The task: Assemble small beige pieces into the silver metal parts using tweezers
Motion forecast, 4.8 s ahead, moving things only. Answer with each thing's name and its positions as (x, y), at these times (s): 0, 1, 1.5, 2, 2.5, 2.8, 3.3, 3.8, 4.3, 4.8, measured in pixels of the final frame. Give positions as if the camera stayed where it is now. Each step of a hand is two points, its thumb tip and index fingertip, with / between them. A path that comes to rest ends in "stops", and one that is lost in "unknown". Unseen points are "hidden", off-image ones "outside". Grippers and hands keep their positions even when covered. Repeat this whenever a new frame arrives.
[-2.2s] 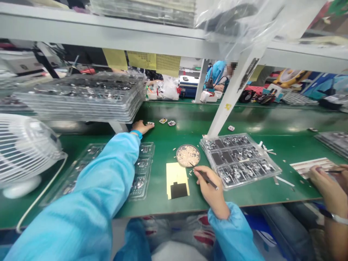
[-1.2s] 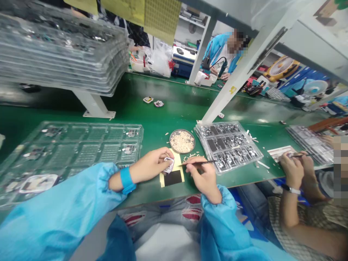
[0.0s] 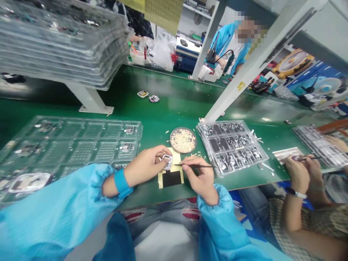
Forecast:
black tweezers: (195, 166) (195, 164) (194, 164) (192, 170) (196, 170) (195, 170) (202, 173) (203, 171) (207, 169) (247, 181)
small silver-white casing: (166, 162) (167, 161) (167, 162) (168, 162) (169, 160) (168, 159) (173, 164) (175, 168) (175, 164) (172, 163)
left hand: (169, 161)/(171, 157) (168, 162)/(171, 158) (169, 162)/(171, 159) (172, 158)/(173, 155) (173, 155)/(174, 153) (173, 154)/(174, 152) (176, 162)/(176, 155) (180, 169)/(179, 164) (181, 165)/(179, 159) (178, 164)/(175, 157)
right hand: (185, 166)/(185, 165) (184, 164)/(186, 163) (182, 165)/(183, 163) (182, 167)/(181, 166) (184, 169)/(185, 166) (184, 169)/(184, 167) (189, 169)/(192, 169) (191, 169)/(195, 168) (195, 165)/(198, 165) (247, 173)/(230, 172)

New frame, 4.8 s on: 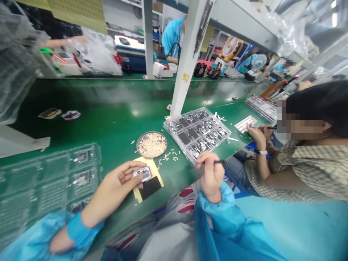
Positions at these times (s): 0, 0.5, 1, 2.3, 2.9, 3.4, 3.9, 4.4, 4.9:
black tweezers: (210, 162) (197, 145) (161, 163) (162, 162) (159, 162) (156, 159) (154, 158) (161, 159) (157, 166)
small silver-white casing: (142, 174) (139, 180) (138, 172) (140, 171) (140, 172) (140, 171) (139, 171) (138, 171) (137, 175)
small dark screen module: hidden (195, 149) (152, 174) (146, 171) (144, 172) (143, 171) (141, 172) stops
right hand: (208, 155)/(196, 160) (193, 151)/(195, 149) (149, 177)/(155, 173) (147, 170)/(156, 178) (139, 173)/(147, 165) (136, 175)/(148, 169) (134, 175)/(144, 169) (144, 167)/(145, 161) (145, 174)/(146, 171)

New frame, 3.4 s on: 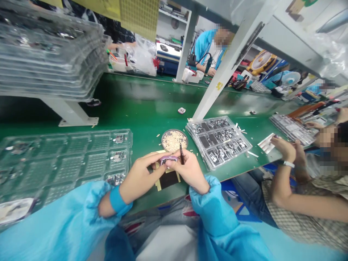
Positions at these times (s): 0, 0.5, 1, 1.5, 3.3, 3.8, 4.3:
black tweezers: (182, 154) (179, 153) (185, 155) (181, 161) (178, 245) (215, 224) (209, 198)
small silver-white casing: (169, 160) (167, 160) (166, 160) (164, 163) (151, 103) stops
small silver-white casing: (182, 110) (182, 110) (182, 110) (182, 110) (178, 123) (183, 133) (196, 155)
left hand: (167, 163)/(172, 154) (167, 163)/(171, 155) (165, 162)/(171, 156) (165, 165)/(171, 158) (170, 123)/(160, 120) unknown
right hand: (165, 163)/(172, 161) (162, 163)/(169, 160) (171, 158)/(172, 153) (169, 164)/(170, 162) (173, 245)/outside (210, 227)/(199, 221) (199, 200)/(195, 194)

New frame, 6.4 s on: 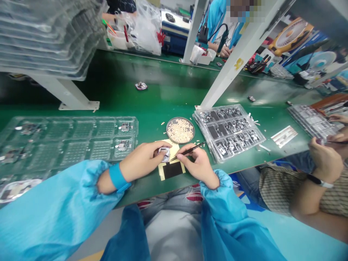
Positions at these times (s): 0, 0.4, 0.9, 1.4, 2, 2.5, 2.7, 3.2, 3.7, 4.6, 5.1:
black tweezers: (186, 152) (194, 150) (191, 151) (189, 154) (193, 160) (195, 157) (199, 160) (192, 155) (200, 160) (231, 146) (217, 156)
small dark screen module: hidden hidden hidden hidden hidden hidden hidden hidden hidden (226, 150) (209, 153)
left hand: (165, 152)/(171, 148) (166, 151)/(170, 147) (166, 153)/(171, 149) (166, 153)/(171, 149) (169, 148)/(174, 146) (170, 148)/(174, 145) (170, 146)/(174, 143) (166, 154)/(174, 148) (169, 150)/(166, 143) (177, 155)/(175, 152) (174, 149)/(177, 151)
right hand: (178, 155)/(179, 153) (183, 153)/(184, 151) (180, 154)/(180, 152) (178, 156)/(176, 154) (181, 158)/(178, 157) (184, 158)/(183, 156) (187, 160)/(187, 158) (184, 158)/(184, 156) (204, 150)/(197, 160) (224, 151)/(227, 149) (207, 157)/(213, 156)

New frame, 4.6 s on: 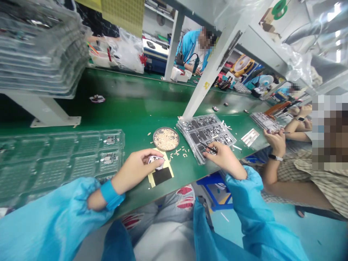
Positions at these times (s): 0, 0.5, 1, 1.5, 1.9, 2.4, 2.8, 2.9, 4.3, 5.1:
black tweezers: (210, 149) (198, 157) (181, 159) (174, 159) (176, 154) (175, 153) (177, 153) (175, 153) (177, 152) (172, 157)
small silver-white casing: (156, 162) (155, 164) (159, 157) (162, 158) (162, 157) (162, 155) (164, 156) (164, 156) (163, 159) (159, 160)
small dark screen module: (207, 152) (193, 156) (168, 162) (161, 163) (162, 159) (161, 157) (162, 159) (162, 159) (161, 161) (158, 162)
left hand: (165, 161)/(163, 158) (162, 155)/(165, 157) (164, 162)/(164, 152) (158, 152)/(162, 151) (164, 164)/(163, 150) (160, 161)/(162, 149) (163, 161)/(163, 150) (164, 161)/(164, 150) (161, 162)/(162, 157) (160, 164)/(162, 161)
right hand: (205, 153)/(207, 151) (191, 159)/(196, 158) (169, 166)/(173, 164) (164, 163)/(167, 169) (166, 159)/(170, 167) (165, 156)/(169, 164) (164, 158)/(168, 152) (163, 159)/(167, 153) (167, 155)/(169, 154) (163, 163)/(163, 159)

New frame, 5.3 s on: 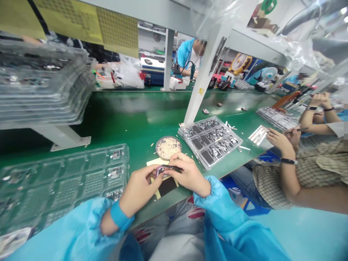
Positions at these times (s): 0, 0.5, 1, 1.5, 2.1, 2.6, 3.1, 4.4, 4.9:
black tweezers: (173, 168) (174, 144) (186, 143) (197, 147) (184, 146) (184, 147) (185, 156) (190, 161) (176, 164)
small silver-white casing: (162, 171) (151, 140) (143, 119) (139, 120) (131, 123) stops
small silver-white casing: (13, 241) (13, 241) (13, 241) (13, 241) (13, 241) hidden hidden hidden (153, 173)
small dark screen module: (162, 172) (152, 141) (145, 120) hidden hidden hidden hidden hidden hidden
right hand: (165, 172)/(165, 169) (172, 145)/(170, 140) (183, 141)/(177, 146) (199, 141)/(187, 143) (179, 147)/(177, 140) (180, 146)/(178, 140) (179, 157)/(181, 165) (183, 164)/(181, 163) (167, 172)/(170, 168)

